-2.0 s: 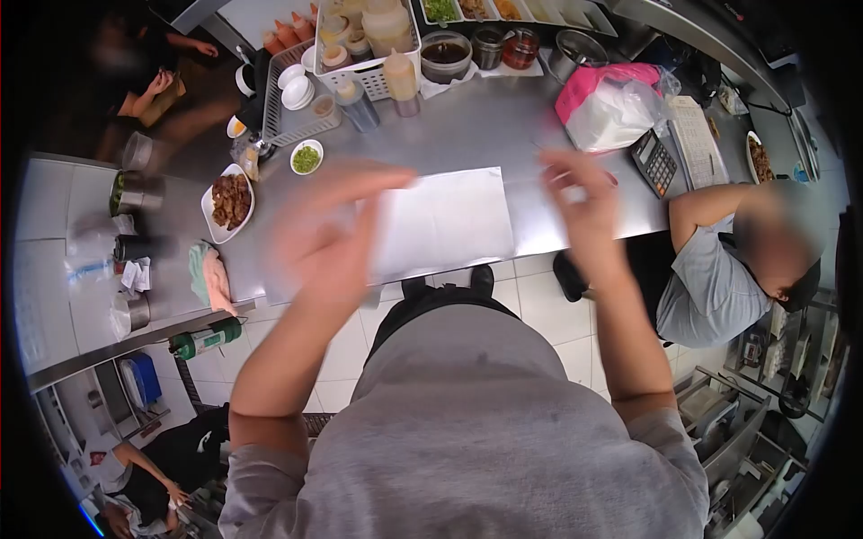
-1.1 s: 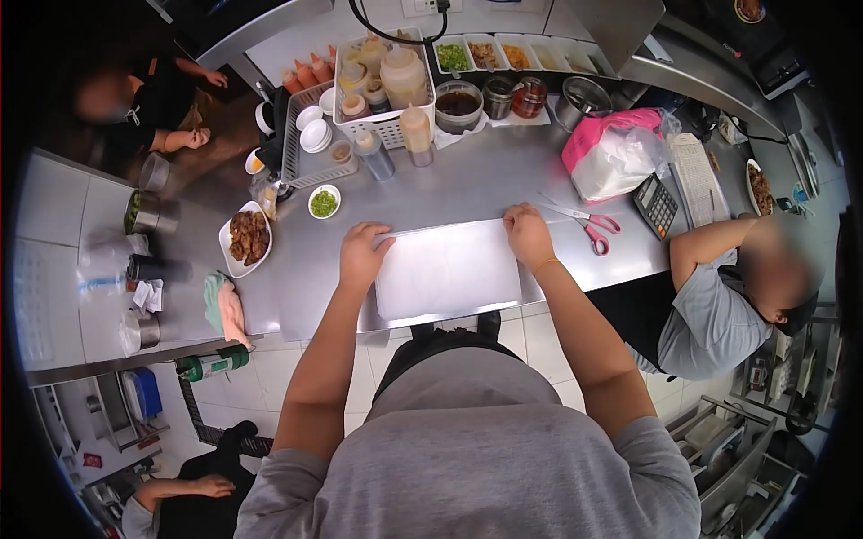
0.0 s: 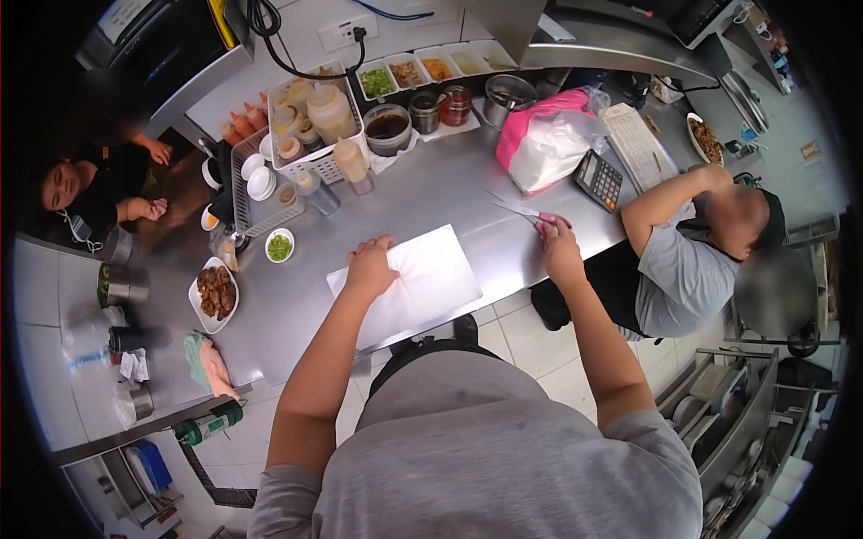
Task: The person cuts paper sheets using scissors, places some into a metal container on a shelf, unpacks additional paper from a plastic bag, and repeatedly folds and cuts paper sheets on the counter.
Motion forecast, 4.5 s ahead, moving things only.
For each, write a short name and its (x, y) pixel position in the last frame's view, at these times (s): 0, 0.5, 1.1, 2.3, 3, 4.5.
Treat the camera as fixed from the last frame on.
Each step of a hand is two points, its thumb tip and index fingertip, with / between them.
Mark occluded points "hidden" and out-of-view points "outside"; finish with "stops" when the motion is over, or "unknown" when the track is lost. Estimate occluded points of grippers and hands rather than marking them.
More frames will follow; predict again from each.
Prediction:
stack of white paper sheets: (411, 280) (397, 281) (347, 283) (357, 267) (345, 270) (384, 281)
pink-handled scissors: (534, 217) (538, 253) (514, 320) (469, 319) stops
left hand: (399, 273)/(390, 243) (382, 267)/(393, 244) (354, 270)/(372, 254) (347, 244)/(389, 188) (339, 256)/(383, 190) (380, 280)/(419, 225)
right hand: (549, 239)/(546, 225) (553, 262)/(561, 252) (520, 341)/(522, 306) (520, 373)/(480, 321) (499, 371)/(479, 319) (487, 383)/(454, 318)

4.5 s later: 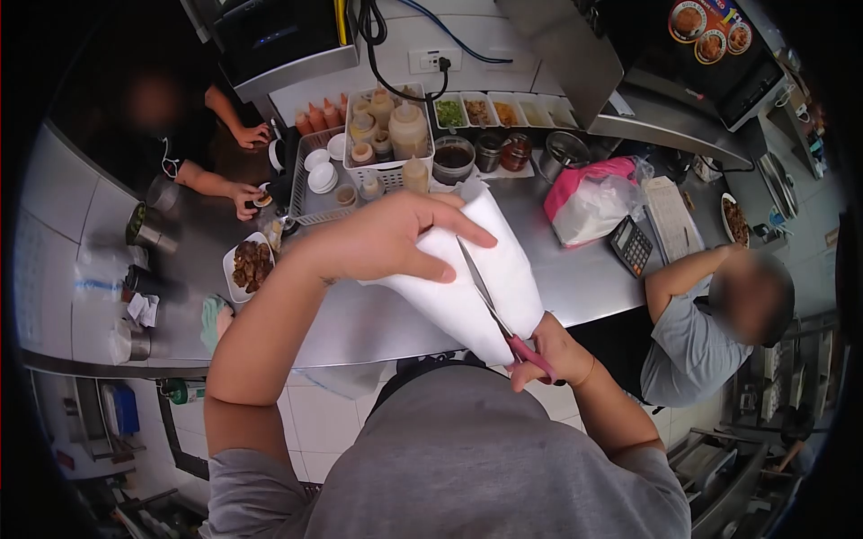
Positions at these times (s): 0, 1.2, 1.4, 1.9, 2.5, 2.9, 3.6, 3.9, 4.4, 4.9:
stack of white paper sheets: (465, 276) (492, 318) (413, 278) (435, 314) (471, 453) (439, 481) outside outside (187, 532) (147, 518)
pink-handled scissors: (506, 333) (493, 308) (514, 304) (519, 263) (519, 263) (519, 263) (519, 263) hidden hidden hidden
left hand: (449, 281)/(490, 244) (471, 318)/(503, 253) (403, 266)/(409, 203) (425, 306)/(444, 241) (405, 320)/(409, 267) (421, 450)/(445, 427) outside outside outside/(178, 529) (143, 527)/(143, 520)
right hand: (510, 395)/(490, 335) (490, 377)/(487, 316) (500, 343)/(513, 305) (478, 307)/(506, 259) (494, 440)/(501, 421) (456, 468)/(459, 452) outside outside (171, 525)/(167, 517) (122, 491)/(143, 510)

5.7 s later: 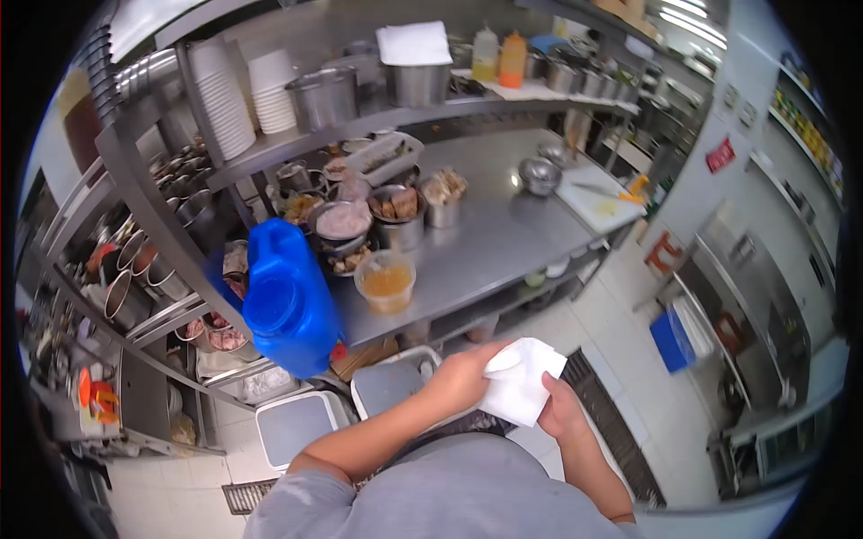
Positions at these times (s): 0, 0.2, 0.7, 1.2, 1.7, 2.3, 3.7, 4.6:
stack of white paper sheets: (520, 380) (516, 320) (509, 154) (420, 26) (421, 38) (425, 41) (425, 41) hidden
left hand: (485, 372)/(509, 341) (498, 323)/(494, 298) (434, 227)/(428, 214) (443, 135)/(430, 123) (440, 74)/(429, 61) (432, 72)/(430, 66) (449, 31)/(394, 24) outside
right hand: (539, 378)/(526, 364) (528, 316)/(514, 302) (530, 160)/(521, 150) (431, 17)/(423, 12) (421, 34)/(402, 29) (411, 1)/(401, 11) (476, 11)/(469, 0) outside

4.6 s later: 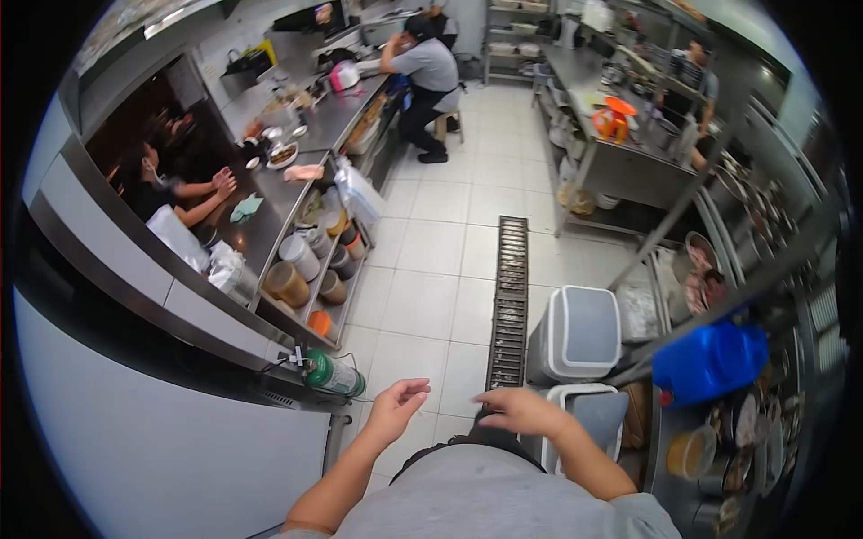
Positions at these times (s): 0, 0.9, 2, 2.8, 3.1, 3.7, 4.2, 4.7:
small clear snack bag: hidden (290, 103) (277, 150) (295, 98) (302, 97) stops
left hand: (423, 397)/(427, 383) (362, 156)/(364, 158) (274, 144)/(267, 145) (297, 107)/(295, 110) (304, 110)/(300, 112) stops
right hand: (485, 422)/(480, 401) (434, 176)/(437, 180) (345, 97)/(343, 100) (302, 96)/(298, 99) (305, 97)/(303, 100) (309, 98)/(307, 101) stops

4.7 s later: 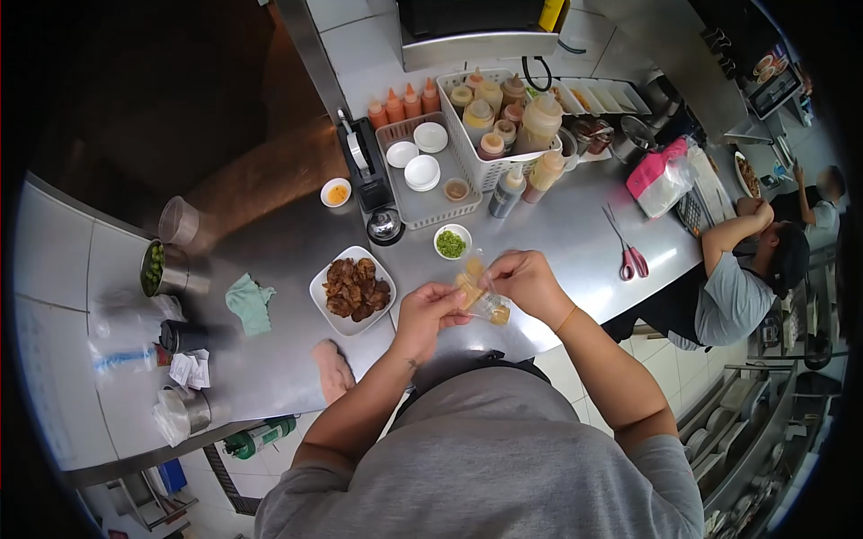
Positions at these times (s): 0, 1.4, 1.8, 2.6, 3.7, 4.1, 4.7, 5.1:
small clear snack bag: (481, 292) (356, 216) (346, 232) stops
yellow snack piece: hidden (521, 240) (572, 270) outside hidden hidden hidden hidden
pink and clear plastic bag: (661, 179) (661, 179) (661, 179) (661, 179) (661, 179) (661, 179) (663, 177) (724, 181)
stack of white paper sheets: (666, 190) (666, 190) (666, 190) (666, 190) (666, 190) (666, 190) (666, 190) (739, 196)
left hand: (460, 296)/(457, 292) (343, 227)/(342, 218) (547, 348)/(574, 293) unknown
right hand: (485, 286)/(480, 273) (529, 250)/(526, 248) (579, 280)/(577, 280) unknown

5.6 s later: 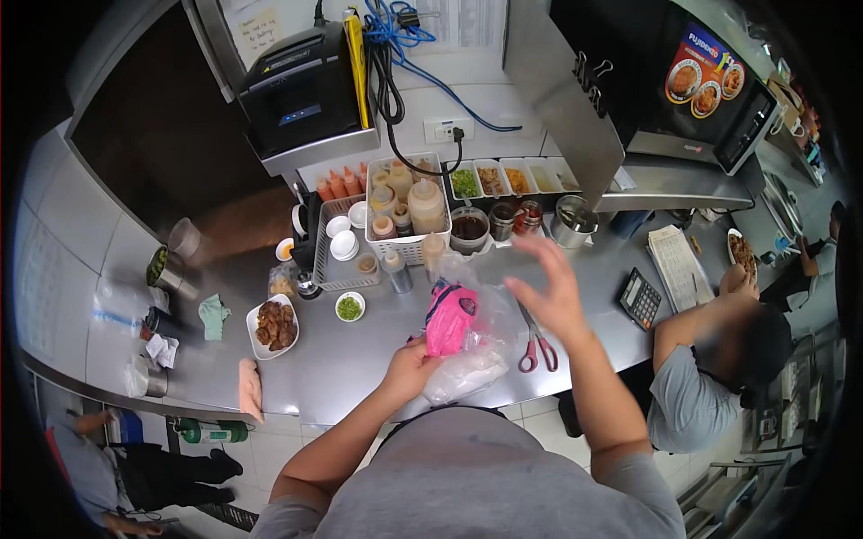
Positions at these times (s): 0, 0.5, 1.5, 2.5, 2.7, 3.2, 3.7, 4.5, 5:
pink and clear plastic bag: (465, 330) (450, 336) (479, 377) (484, 384) (483, 386) (480, 388) (483, 385) (418, 415) (448, 402)
stack of white paper sheets: (465, 373) (428, 388) hidden hidden hidden hidden hidden (680, 305) (532, 372)
left hand: (446, 357)/(449, 346) (418, 292)/(414, 251) (435, 313)/(421, 288) (403, 312)/(420, 323) (405, 321)/(418, 324) (418, 319)/(428, 325) (408, 316)/(425, 320) (314, 395)/(310, 399) (484, 361)/(488, 348)
right hand: (511, 283)/(521, 246) (448, 259)/(446, 263) (432, 396)/(407, 372) (443, 433)/(419, 389) (442, 437)/(419, 389) (448, 439)/(429, 380) (430, 434)/(412, 371) (718, 322)/(706, 305) (574, 370)/(555, 357)

